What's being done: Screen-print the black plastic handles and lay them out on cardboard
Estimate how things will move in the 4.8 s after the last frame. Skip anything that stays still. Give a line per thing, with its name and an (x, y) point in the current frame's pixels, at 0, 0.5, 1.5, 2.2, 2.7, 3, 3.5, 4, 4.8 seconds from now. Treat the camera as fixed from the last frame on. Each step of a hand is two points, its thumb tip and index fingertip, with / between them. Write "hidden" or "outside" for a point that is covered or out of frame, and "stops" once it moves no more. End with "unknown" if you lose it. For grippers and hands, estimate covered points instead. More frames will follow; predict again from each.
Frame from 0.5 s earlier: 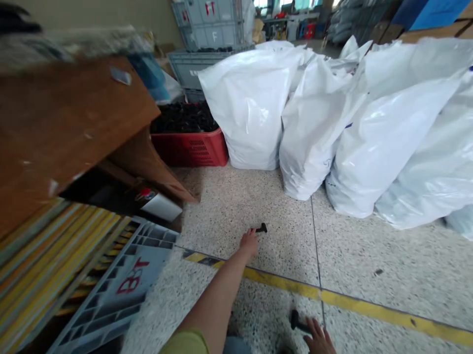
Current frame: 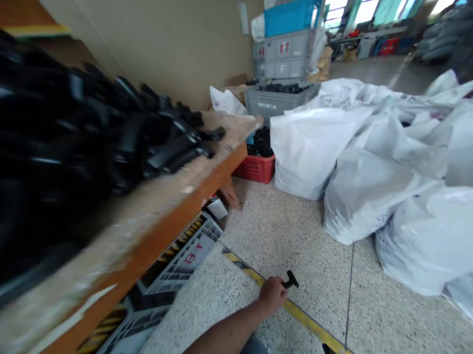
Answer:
black plastic handle: (290, 281) outside hidden hidden hidden hidden hidden hidden hidden

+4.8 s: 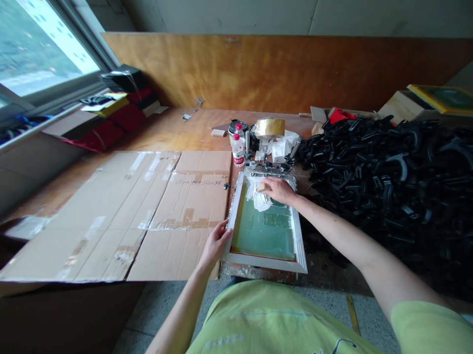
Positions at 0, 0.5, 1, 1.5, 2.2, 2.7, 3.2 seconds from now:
yellow-edged screen printing frame: (267, 220) (287, 172) (279, 172) (279, 172) (270, 216) (265, 218) (265, 220)
small wooden squeegee: (264, 190) (272, 162) (272, 162) (272, 162) (272, 162) (265, 183) (265, 204)
black plastic handle: (269, 203) (269, 203) (216, 226) (199, 240) stops
left hand: (232, 229)/(230, 221) (215, 172)/(226, 167) (222, 224)/(224, 234) (203, 211)/(203, 220) (221, 208)/(229, 206) (233, 226)/(230, 217) (233, 225)/(230, 218)
right hand: (263, 194)/(258, 188) (287, 192)/(287, 190) (284, 218)/(280, 215) (289, 198)/(290, 202) unknown

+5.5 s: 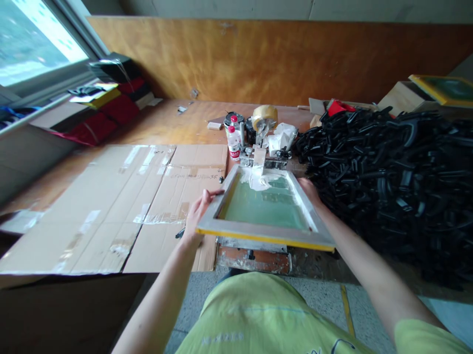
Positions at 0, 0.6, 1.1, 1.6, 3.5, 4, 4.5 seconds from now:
yellow-edged screen printing frame: (264, 205) (259, 211) (260, 213) (276, 179) (280, 166) (268, 195) (261, 213)
small wooden squeegee: (259, 158) (257, 195) (258, 194) (260, 152) (260, 152) (260, 152) (256, 186)
black plastic handle: hidden hidden hidden (261, 195) (180, 237) stops
left hand: (210, 192)/(222, 193) (227, 219)/(227, 213) (227, 218)/(227, 213) (209, 163)/(222, 165) (187, 221)/(188, 231) (201, 181)/(220, 180) (227, 220)/(224, 211)
right hand: (292, 183)/(287, 183) (264, 194)/(261, 197) (260, 196)/(258, 194) (297, 164)/(295, 164) (261, 199)/(255, 195) (294, 178)/(292, 175) (261, 188)/(260, 189)

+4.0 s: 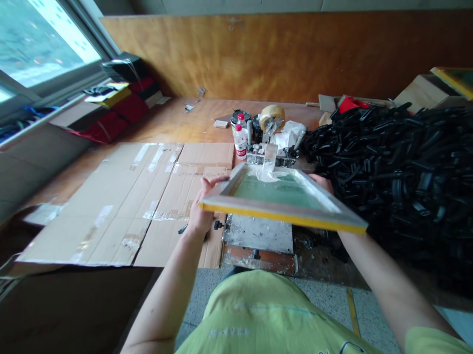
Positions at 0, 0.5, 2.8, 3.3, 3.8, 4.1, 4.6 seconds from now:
yellow-edged screen printing frame: (275, 195) (267, 213) (280, 162) (267, 212) stops
small wooden squeegee: (271, 155) (264, 186) (268, 147) (268, 147) (267, 195) (264, 191) (266, 162)
left hand: (209, 181)/(227, 180) (233, 219)/(230, 210) (205, 183)/(209, 188) (226, 212)/(231, 209) (232, 221)/(229, 212) (233, 220)/(229, 213) (219, 202)/(228, 199)
right hand: (302, 178)/(299, 175) (268, 188)/(266, 189) (269, 199)/(264, 198) (297, 170)/(295, 163) (272, 195)/(269, 198) (270, 191)/(265, 194) (279, 156)/(279, 145)

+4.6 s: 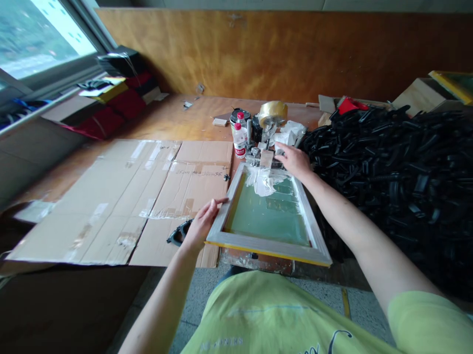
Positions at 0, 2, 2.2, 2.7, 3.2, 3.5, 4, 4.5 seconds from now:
yellow-edged screen printing frame: (268, 211) (269, 207) (264, 211) (263, 212) (264, 213) (271, 202) (293, 160) (293, 160)
small wooden squeegee: (266, 160) (266, 160) (266, 160) (266, 196) (262, 178) (263, 152) (263, 152) hidden
black plastic handle: (204, 224) (204, 224) (204, 224) (204, 224) (204, 224) (204, 224) (204, 224) (194, 224)
black plastic handle: hidden hidden hidden hidden hidden hidden (266, 198) (162, 259)
left hand: (217, 201)/(227, 198) (220, 203)/(229, 201) (229, 220)/(225, 210) (230, 221)/(227, 213) (230, 220)/(226, 211) (215, 190)/(225, 187) (240, 198)/(245, 199) (168, 253)/(177, 259)
right hand: (278, 156)/(279, 145) (301, 181)/(296, 179) (278, 171)/(278, 157) (270, 195)/(268, 199) (264, 183)/(258, 175) (295, 157)/(296, 151) (270, 204)/(270, 202) (194, 243)/(196, 238)

